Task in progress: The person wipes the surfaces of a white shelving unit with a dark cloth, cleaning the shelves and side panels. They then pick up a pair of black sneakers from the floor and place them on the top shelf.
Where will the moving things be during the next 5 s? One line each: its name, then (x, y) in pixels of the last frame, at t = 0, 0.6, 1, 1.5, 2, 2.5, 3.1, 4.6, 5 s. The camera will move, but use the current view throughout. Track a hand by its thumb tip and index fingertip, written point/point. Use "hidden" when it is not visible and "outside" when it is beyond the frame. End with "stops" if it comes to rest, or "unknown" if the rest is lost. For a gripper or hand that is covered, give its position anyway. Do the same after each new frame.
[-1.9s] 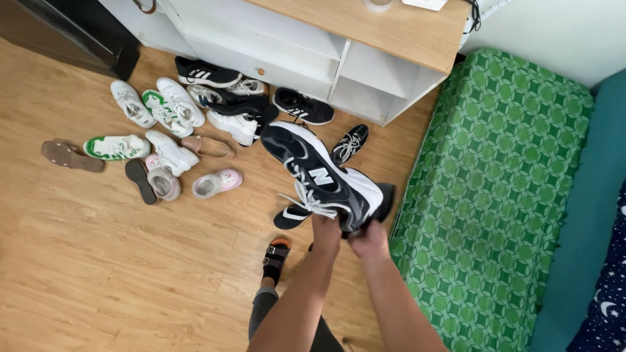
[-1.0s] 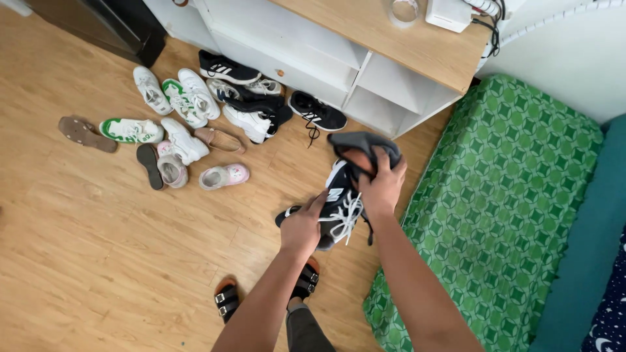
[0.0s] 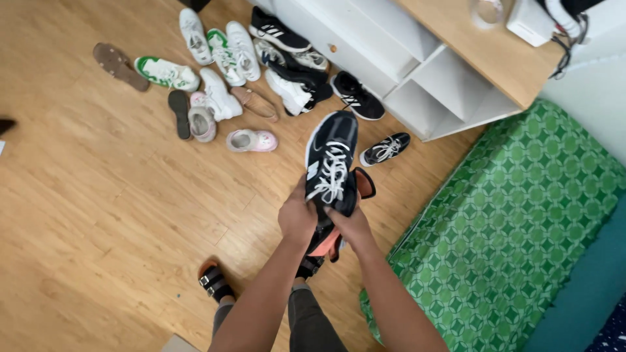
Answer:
black sneaker with white laces: (331, 166) (254, 233) (157, 279) (26, 318) outside outside outside hidden hidden
dark gray and orange cloth: (348, 210) (298, 262) (216, 301) (111, 298) (47, 249) outside outside hidden hidden
left hand: (308, 198)/(303, 171) (256, 282)/(237, 245) (177, 326)/(152, 290) (74, 351)/(43, 331) (27, 306)/outside outside outside unknown
right hand: (329, 206)/(342, 191) (283, 275)/(293, 251) (201, 312)/(206, 281) (98, 320)/(100, 288) (39, 273)/(34, 249) outside outside unknown

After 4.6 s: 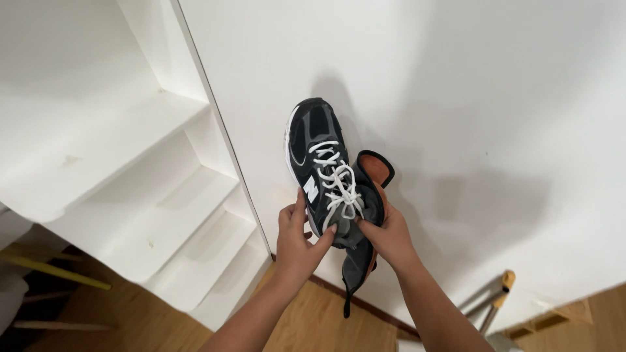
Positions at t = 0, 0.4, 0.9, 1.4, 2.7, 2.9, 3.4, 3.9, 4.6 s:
black sneaker with white laces: (324, 170) (266, 94) (175, 13) outside outside outside outside outside outside
dark gray and orange cloth: (368, 215) (328, 153) (266, 98) (153, 29) outside outside outside outside outside
left hand: (335, 230)/(300, 190) (288, 166)/(242, 126) (219, 111)/(153, 55) (79, 24)/outside outside outside outside outside outside
right hand: (358, 220)/(363, 186) (317, 153)/(317, 126) (251, 90)/(253, 56) outside outside outside outside outside outside

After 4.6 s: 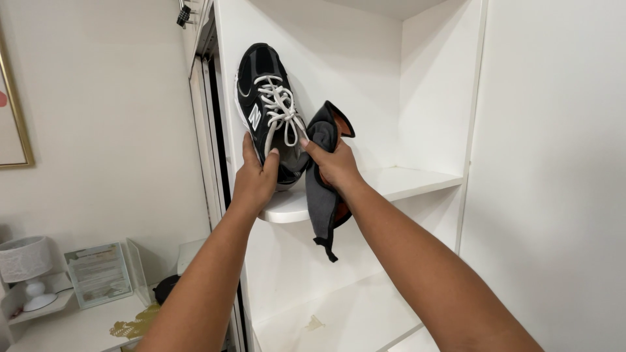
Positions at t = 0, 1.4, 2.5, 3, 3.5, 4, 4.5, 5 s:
black sneaker with white laces: (271, 113) (277, 128) hidden hidden hidden hidden hidden hidden
dark gray and orange cloth: (327, 174) (407, 255) outside outside hidden hidden hidden hidden
left hand: (273, 153)/(242, 134) (340, 306)/(289, 276) outside outside outside unknown
right hand: (303, 142)/(309, 146) (413, 228)/(432, 204) outside outside unknown

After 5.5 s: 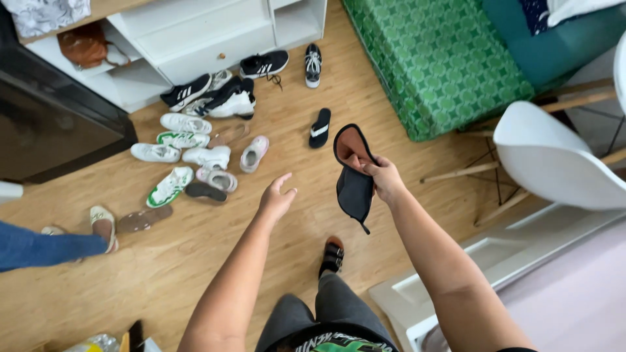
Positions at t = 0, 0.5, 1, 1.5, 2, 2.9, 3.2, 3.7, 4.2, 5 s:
black sneaker with white laces: (312, 65) (312, 65) (312, 65) (312, 65) (312, 65) (267, 73) (267, 73) (264, 48) (265, 44) (284, 56)
dark gray and orange cloth: (354, 174) (327, 125) (299, 83) (305, 58) (285, 48) (280, 87) (285, 86) (281, 64) (284, 58) (306, 78)
left hand: (296, 191)/(290, 174) (277, 143)/(271, 130) (261, 98)/(257, 89) (249, 63)/(247, 56) (245, 62)/(245, 56) (269, 96)/(267, 92) (267, 92)/(269, 90) (260, 61)/(245, 60) (263, 58)/(258, 53) (282, 77)/(276, 73)
right hand: (365, 167)/(364, 154) (335, 119)/(336, 112) (309, 79)/(312, 61) (300, 45)/(307, 46) (277, 52)/(287, 43) (268, 87)/(280, 85) (272, 88)/(279, 89) (270, 66)/(280, 66) (272, 61)/(285, 56) (297, 78)/(308, 73)

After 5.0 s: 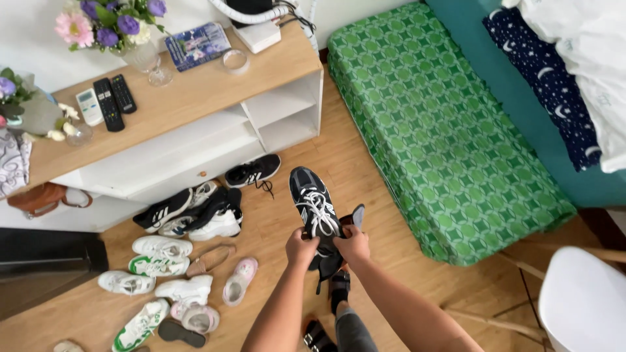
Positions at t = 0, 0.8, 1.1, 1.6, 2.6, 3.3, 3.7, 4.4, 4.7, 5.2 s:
black sneaker with white laces: (316, 209) (324, 188) (324, 191) (309, 225) (302, 309) outside outside outside outside outside
dark gray and orange cloth: (344, 237) (361, 211) (371, 205) (358, 232) (375, 334) outside outside outside outside outside
left hand: (317, 238)/(307, 229) (335, 202)/(325, 198) (345, 201)/(332, 200) (337, 243)/(321, 243) outside outside outside outside outside outside
right hand: (335, 241)/(346, 227) (353, 199)/(357, 186) (361, 194)/(360, 180) (348, 231)/(343, 216) (357, 340)/(343, 323) outside outside outside outside outside

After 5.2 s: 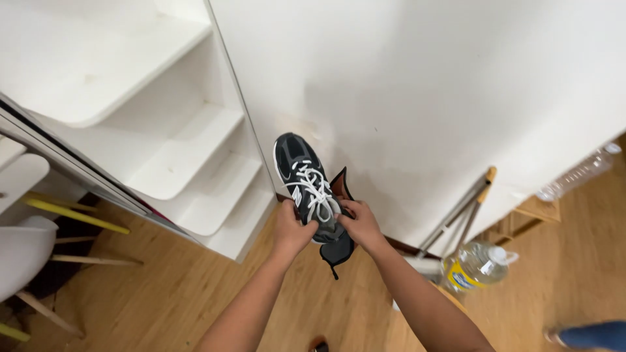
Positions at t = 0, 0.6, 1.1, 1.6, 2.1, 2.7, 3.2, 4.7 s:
black sneaker with white laces: (307, 186) (228, 25) outside outside outside outside outside outside
dark gray and orange cloth: (338, 230) (288, 102) (241, 30) outside outside outside outside outside
left hand: (313, 222)/(298, 206) (254, 104)/(215, 70) (228, 46)/outside outside outside outside outside outside
right hand: (337, 216)/(341, 204) (282, 88)/(283, 73) (233, 15)/(233, 2) outside outside outside outside outside

